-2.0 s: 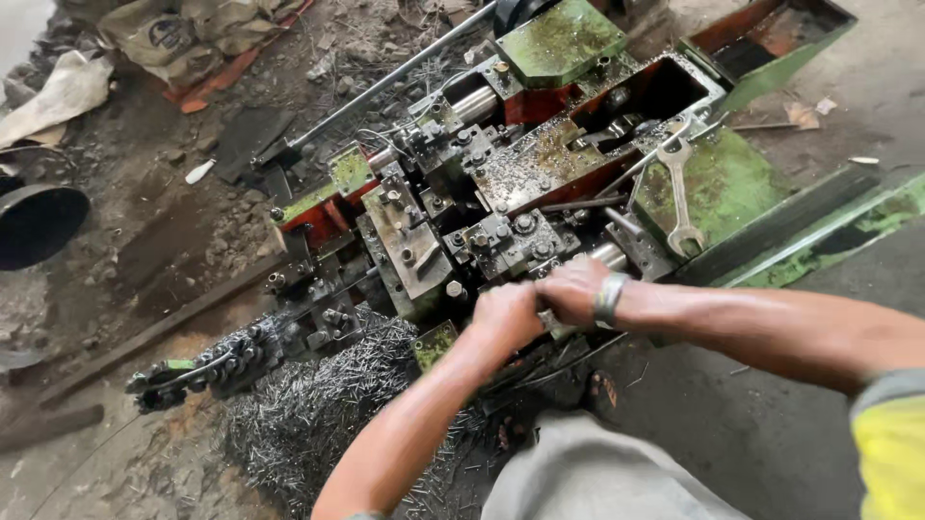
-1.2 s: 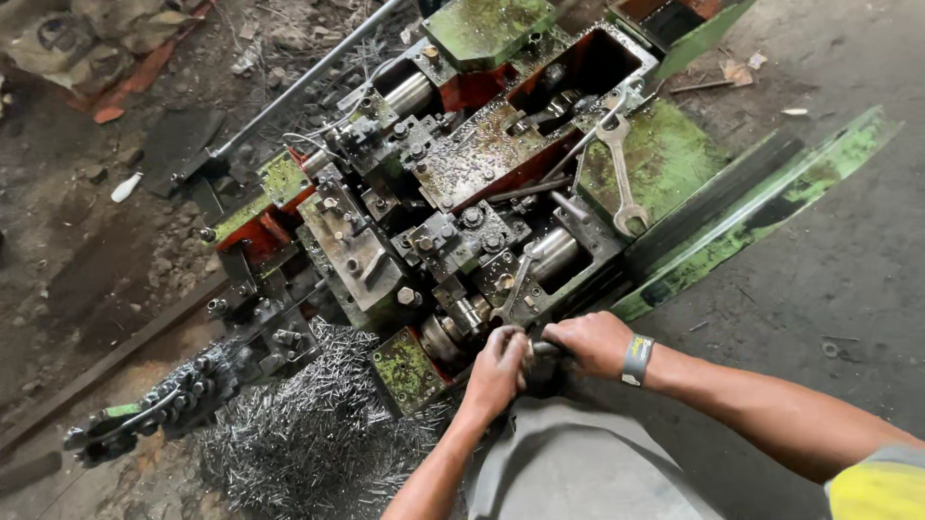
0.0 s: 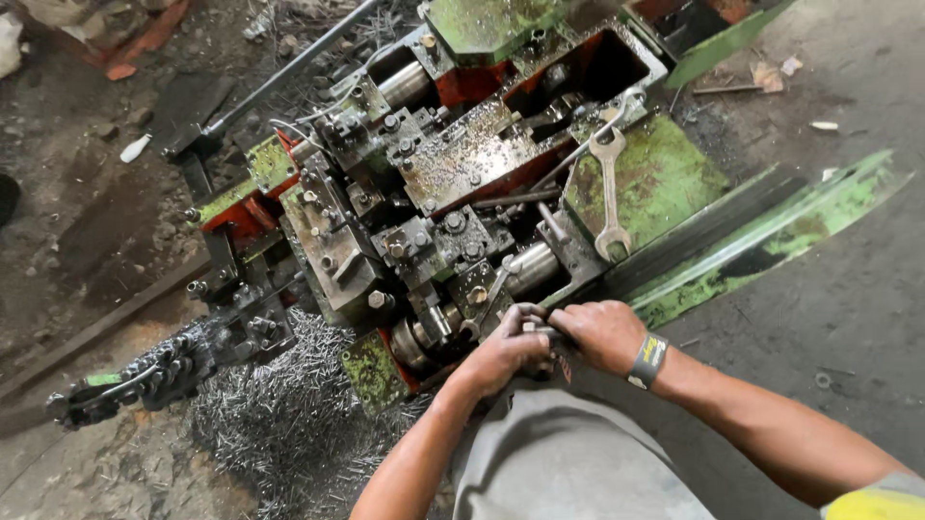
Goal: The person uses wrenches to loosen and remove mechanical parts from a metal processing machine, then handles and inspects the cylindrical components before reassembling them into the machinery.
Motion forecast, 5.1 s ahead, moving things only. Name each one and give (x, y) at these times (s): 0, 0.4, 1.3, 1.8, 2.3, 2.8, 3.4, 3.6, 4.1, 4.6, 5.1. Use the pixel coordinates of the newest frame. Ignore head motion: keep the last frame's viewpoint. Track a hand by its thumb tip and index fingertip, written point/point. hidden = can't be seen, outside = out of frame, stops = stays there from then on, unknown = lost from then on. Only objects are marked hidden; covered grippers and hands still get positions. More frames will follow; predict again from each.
threaded steel rod: (549, 331) (562, 342) (606, 382) (558, 425) (480, 449) (430, 438) (502, 452) (499, 457) (503, 458) (480, 464) (529, 453)
steel hex nut: (328, 263) (328, 263) (334, 261) (337, 259) (267, 357) (300, 445) (325, 454) (328, 459) (340, 481) (440, 466) (491, 480)
left hand: (541, 325)/(539, 314) (533, 319)/(541, 328) (384, 286)/(386, 282) (353, 258)/(334, 251) (266, 369)/(279, 333) (297, 451)/(317, 406) (308, 443)/(335, 437) (309, 452)/(338, 443) (330, 484)/(338, 470) (452, 480)/(444, 435) (498, 490)/(490, 454)
right hand: (566, 338)/(563, 324) (585, 344)/(579, 335) (611, 400)/(603, 373) (541, 434)/(562, 410) (462, 463)/(488, 434) (424, 460)/(428, 416) (496, 470)/(496, 434) (495, 478)/(496, 440) (496, 479)/(496, 441) (495, 488)/(482, 456) (532, 463)/(521, 446)

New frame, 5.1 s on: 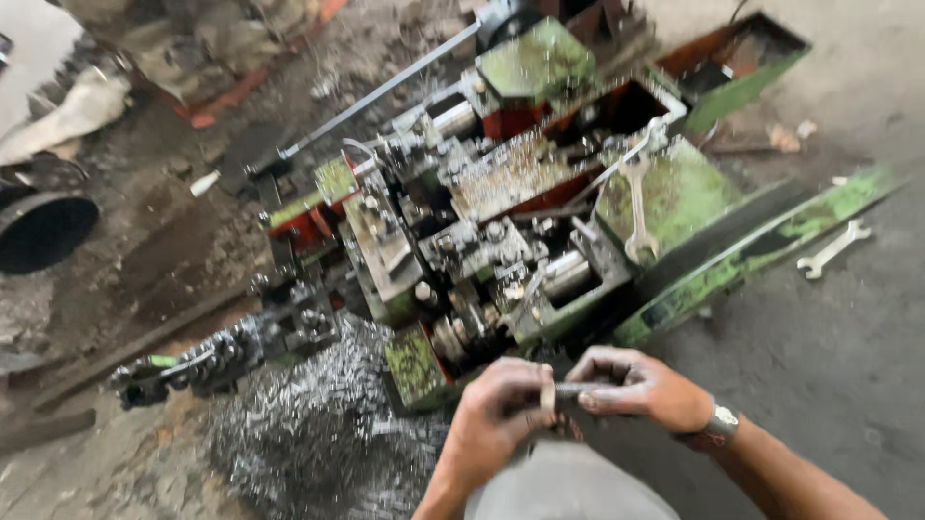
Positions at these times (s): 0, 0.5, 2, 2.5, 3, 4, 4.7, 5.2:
threaded steel rod: (578, 391) (591, 397) (601, 393) (594, 395) (584, 374) (589, 366) (593, 410) (565, 405)
steel hex nut: (548, 393) (560, 393) (578, 388) (569, 379) (570, 360) (572, 351) (560, 410) (546, 401)
left hand: (551, 416)/(544, 381) (556, 416)/(555, 385) (574, 418)/(566, 396) (566, 395)/(536, 341) (541, 359)/(503, 306) (552, 375)/(510, 326) (565, 424)/(556, 393) (547, 392)/(554, 392)
right hand: (582, 397)/(570, 389) (594, 384)/(584, 400) (602, 393)/(597, 402) (596, 386)/(590, 394) (604, 367)/(591, 379) (601, 338)/(587, 363) (586, 379)/(585, 406) (575, 408)/(570, 395)

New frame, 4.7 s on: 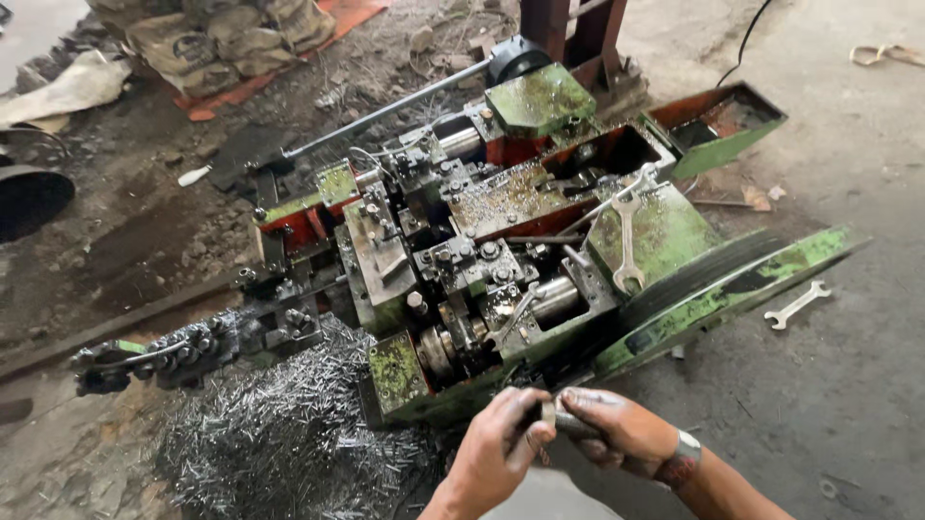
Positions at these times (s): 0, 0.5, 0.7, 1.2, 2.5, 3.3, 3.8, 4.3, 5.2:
threaded steel rod: (574, 425) (546, 420) (538, 419) (478, 417) (394, 377) (403, 407) (391, 391) (374, 392) (375, 394)
steel hex nut: (548, 416) (526, 415) (522, 420) (463, 419) (358, 370) (363, 401) (386, 388) (376, 392) (376, 392)
left hand: (552, 429)/(544, 400) (529, 405)/(534, 408) (519, 416)/(524, 412) (454, 413)/(456, 403) (362, 395)/(359, 355) (372, 427)/(362, 382) (380, 375)/(395, 388) (368, 362)/(391, 359) (366, 368)/(396, 362)
right hand: (570, 394)/(567, 421) (556, 423)/(551, 411) (544, 412)/(542, 416) (480, 407)/(484, 412) (406, 379)/(406, 371) (412, 383)/(409, 394) (398, 405)/(408, 392) (382, 413)/(383, 391) (383, 412)/(385, 392)

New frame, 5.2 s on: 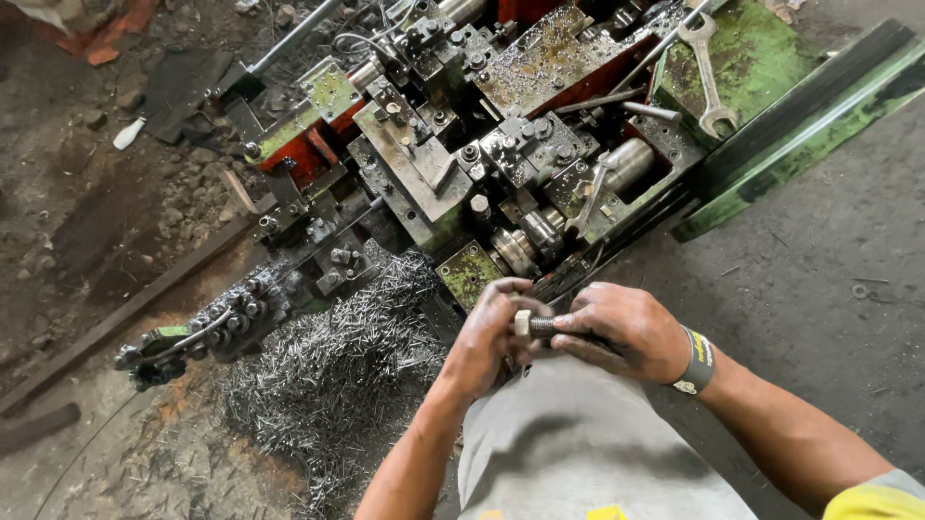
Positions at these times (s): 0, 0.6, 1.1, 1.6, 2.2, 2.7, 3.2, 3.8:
threaded steel rod: (546, 328) (564, 323) (550, 332) (547, 330) (545, 337) (540, 334) (524, 295) (544, 293)
steel hex nut: (522, 325) (545, 324) (531, 331) (526, 332) (524, 336) (512, 335) (490, 292) (507, 286)
left hand: (508, 305)/(525, 289) (531, 327)/(543, 309) (522, 312)/(534, 305) (524, 322)/(530, 313) (522, 325)/(530, 320) (501, 313)/(517, 321) (465, 272)/(482, 273) (504, 269)/(513, 292)
right hand: (561, 344)/(561, 323) (563, 346)/(562, 329) (567, 334)/(568, 322) (563, 334)/(563, 319) (562, 343)/(557, 326) (562, 341)/(565, 327) (543, 306)/(549, 287) (555, 317)/(563, 302)

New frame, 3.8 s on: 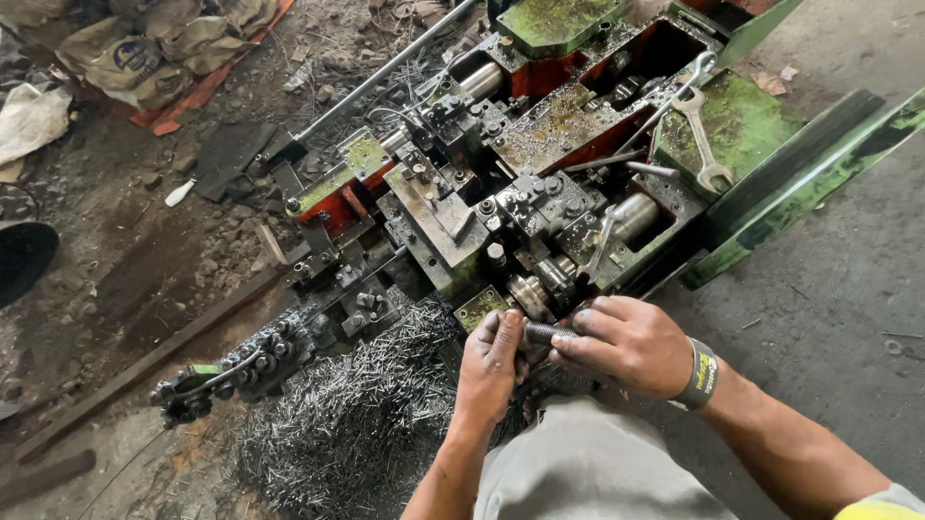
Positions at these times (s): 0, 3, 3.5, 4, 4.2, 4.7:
threaded steel rod: (549, 334) hidden hidden hidden hidden (728, 403)
left hand: (513, 313)/(522, 336) (781, 327)/(773, 306) (813, 328)/(805, 316) (763, 335)/(759, 330) (714, 337)/(711, 334) (676, 342)/(677, 344)

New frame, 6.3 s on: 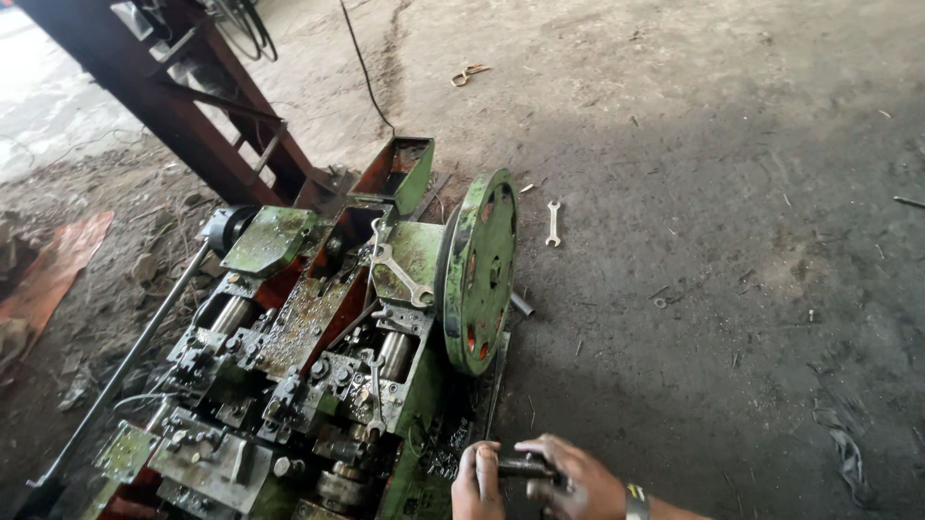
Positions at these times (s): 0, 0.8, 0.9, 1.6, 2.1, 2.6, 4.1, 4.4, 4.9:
threaded steel rod: (523, 467) (528, 472) (536, 472) (543, 451) (546, 454) (519, 461) (401, 477) (376, 502) outside
steel hex nut: hidden hidden hidden hidden hidden hidden (349, 489) (328, 515) outside
left hand: (485, 449)/(494, 447) (496, 449)/(508, 450) (497, 452)/(507, 451) (510, 453)/(513, 449) (502, 449)/(505, 447) (480, 446)/(479, 451) (377, 477)/(363, 482) (350, 495)/(346, 497) outside
right hand: (537, 474)/(522, 451) (537, 487)/(524, 464) (532, 485)/(526, 465) (540, 461)/(531, 453) (539, 454)/(539, 455) (516, 476)/(503, 458) (414, 515)/(394, 499) outside/(370, 508) outside

